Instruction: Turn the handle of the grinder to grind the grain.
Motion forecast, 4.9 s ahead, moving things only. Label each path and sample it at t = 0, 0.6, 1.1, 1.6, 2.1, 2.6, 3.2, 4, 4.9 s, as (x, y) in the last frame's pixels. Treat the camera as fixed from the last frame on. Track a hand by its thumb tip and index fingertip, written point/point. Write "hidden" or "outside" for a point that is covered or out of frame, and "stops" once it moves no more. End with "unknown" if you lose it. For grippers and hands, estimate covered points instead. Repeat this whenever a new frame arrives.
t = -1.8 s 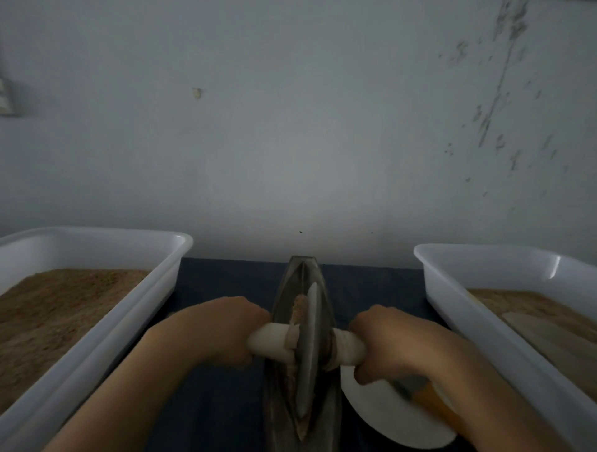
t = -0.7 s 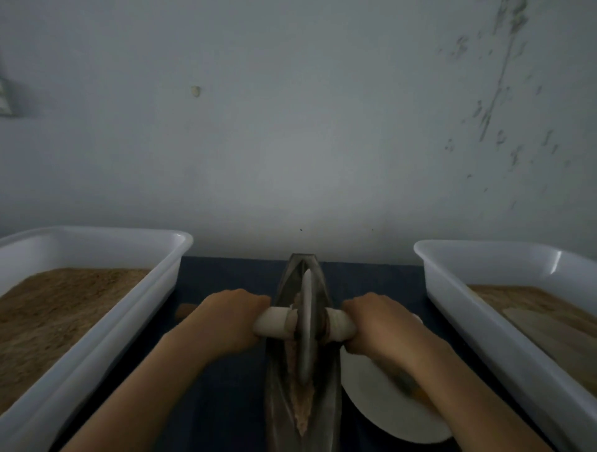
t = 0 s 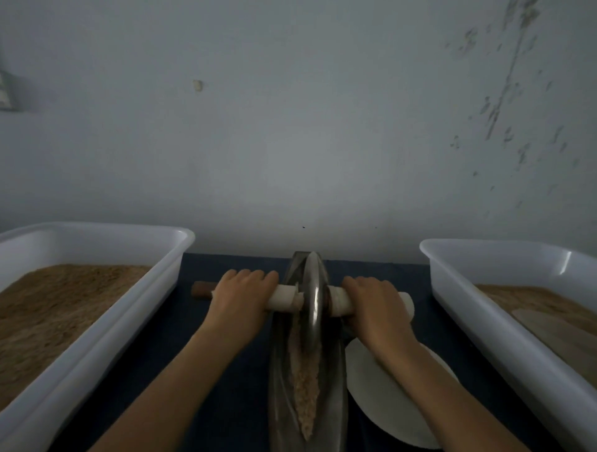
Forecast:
metal grinding wheel with wrapped handle: (314, 300) (315, 335) (310, 303) (314, 312) (313, 330) (315, 296) (314, 341) (315, 307) (316, 295)
left hand: (275, 300)/(278, 278) (267, 334)/(275, 314) (275, 303)/(278, 283) (274, 307)/(277, 290) (266, 334)/(275, 316) (274, 298)/(280, 276) (258, 351)/(269, 333) (275, 304)/(278, 285) (274, 293)/(282, 269)
right hand: (338, 302)/(339, 293) (355, 358)/(361, 350) (338, 308)/(340, 300) (340, 319)/(343, 310) (350, 351)/(353, 344) (337, 298)/(339, 288) (353, 361)/(358, 352) (340, 319)/(341, 308) (338, 296)/(340, 288)

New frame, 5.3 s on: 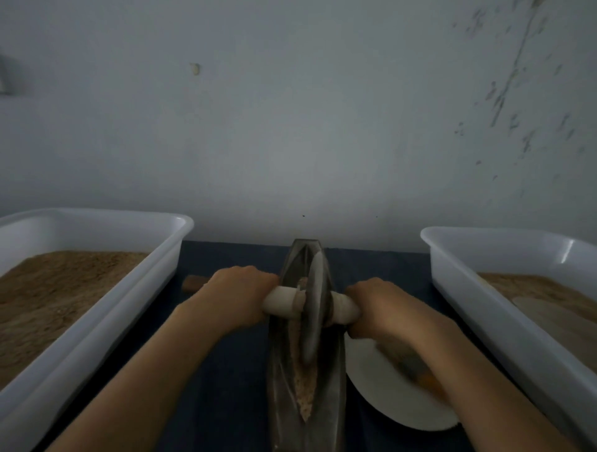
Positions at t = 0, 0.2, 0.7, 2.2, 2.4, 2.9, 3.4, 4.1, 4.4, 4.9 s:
metal grinding wheel with wrapped handle: (315, 307) (318, 327) (315, 289) (310, 286) (314, 309) (313, 305) (313, 290) (315, 299) (309, 284) (316, 324)
left hand: (271, 305)/(275, 287) (259, 333)/(271, 313) (274, 284)/(279, 266) (276, 286)/(277, 269) (271, 306)/(277, 288) (270, 307)/(276, 288) (276, 288)/(278, 270) (276, 296)/(279, 278) (275, 283)/(274, 267) (257, 336)/(264, 319)
right hand: (344, 327)/(347, 319) (354, 349)/(357, 337) (339, 296)/(338, 285) (340, 288)/(339, 281) (344, 329)/(344, 319) (340, 320)/(339, 310) (338, 295)/(340, 288) (338, 313)/(339, 301) (337, 282)/(335, 274) (355, 348)/(356, 339)

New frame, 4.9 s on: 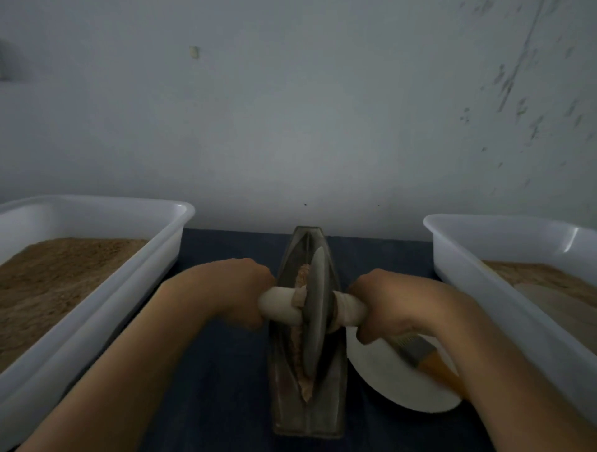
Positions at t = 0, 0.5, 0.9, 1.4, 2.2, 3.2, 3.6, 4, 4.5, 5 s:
metal grinding wheel with wrapped handle: (317, 309) (316, 276) (316, 293) (318, 287) (319, 312) (321, 309) (316, 281) (316, 277) (313, 302) (313, 266)
left hand: (259, 320)/(266, 304) (276, 273)/(277, 257) (267, 305)/(273, 284) (273, 293)/(277, 277) (255, 327)/(259, 313) (261, 321)/(268, 301) (276, 279)/(278, 263) (275, 275)/(275, 258) (257, 320)/(264, 305) (276, 268)/(275, 252)
right hand: (357, 332)/(357, 324) (340, 285)/(342, 275) (348, 317)/(350, 309) (345, 308)/(344, 296) (357, 337)/(361, 333) (358, 334)/(361, 332) (339, 297)/(342, 289) (342, 289)/(343, 281) (349, 324)/(351, 318) (339, 267)/(341, 262)

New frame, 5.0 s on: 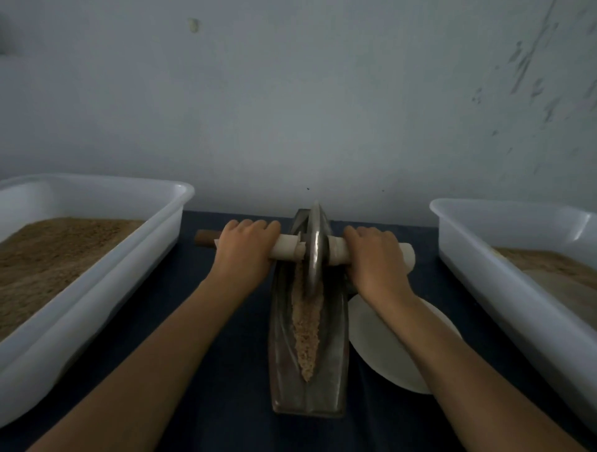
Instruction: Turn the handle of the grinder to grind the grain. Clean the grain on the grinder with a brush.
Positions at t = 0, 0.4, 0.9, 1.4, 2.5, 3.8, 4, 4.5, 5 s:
metal grinding wheel with wrapped handle: (315, 249) (320, 287) (315, 259) (315, 251) (315, 251) (316, 249) (317, 249) (315, 250) (311, 263)
orange-handled brush: (434, 347) (434, 347) (434, 347) (434, 347) (444, 242) (325, 277) (328, 277) (366, 268) (416, 138)
left hand: (278, 250)/(276, 234) (263, 300)/(270, 282) (274, 263)/(277, 247) (276, 248)/(277, 234) (273, 247)/(272, 235) (273, 247)/(274, 235) (272, 246)/(273, 234) (273, 249)/(274, 236) (261, 306)/(271, 271)
right hand: (342, 250)/(344, 245) (357, 314)/(363, 305) (342, 270)/(341, 259) (360, 263)/(354, 189) (494, 203)/(454, 223) (313, 247)/(316, 276) (324, 240)/(324, 271) (368, 242)/(356, 273) (407, 142)/(400, 150)

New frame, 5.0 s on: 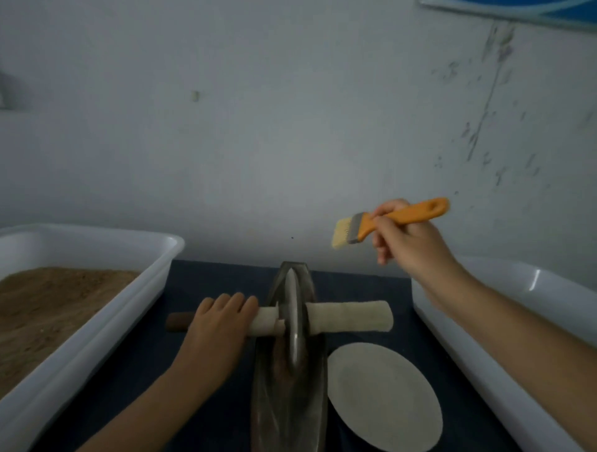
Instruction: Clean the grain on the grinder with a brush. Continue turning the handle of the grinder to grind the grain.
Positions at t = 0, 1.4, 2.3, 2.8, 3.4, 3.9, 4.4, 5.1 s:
metal grinding wheel with wrapped handle: (294, 319) (292, 336) (292, 330) (290, 331) (293, 333) (295, 325) (302, 299) (295, 327)
orange-handled brush: (378, 222) (325, 272) (396, 423) (383, 415) stops
left hand: (244, 363)/(255, 327) (232, 369)/(244, 333) (226, 355)/(239, 327) (228, 364)/(242, 330) (248, 356)/(254, 318) (254, 326)/(252, 305) (258, 292)/(256, 280) (250, 326)/(253, 309)
right hand: (375, 215)/(369, 222) (324, 250)/(317, 274) outside (363, 366)/(348, 300) (337, 361)/(337, 330) (331, 347)/(334, 323) (327, 305)/(333, 297) (323, 330)/(325, 313)

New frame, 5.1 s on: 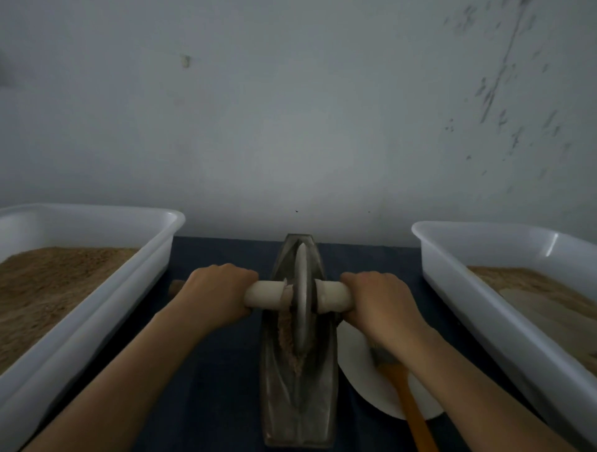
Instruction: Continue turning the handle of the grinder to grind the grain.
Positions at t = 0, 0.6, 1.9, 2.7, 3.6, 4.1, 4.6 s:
metal grinding wheel with wrapped handle: (302, 297) (303, 280) (302, 307) (303, 273) (306, 274) (304, 306) (304, 283)
left hand: (257, 298)/(259, 281) (262, 277)/(259, 263) (250, 322)/(258, 301) (262, 278)/(261, 255) (259, 278)/(260, 258) (253, 316)/(259, 296) (263, 284)/(263, 265)
right hand: (331, 299)/(333, 283) (332, 285)/(339, 275) (345, 326)/(350, 315) (335, 277)/(337, 266) (334, 281)/(338, 272) (346, 325)/(354, 315) (334, 289)/(338, 280)

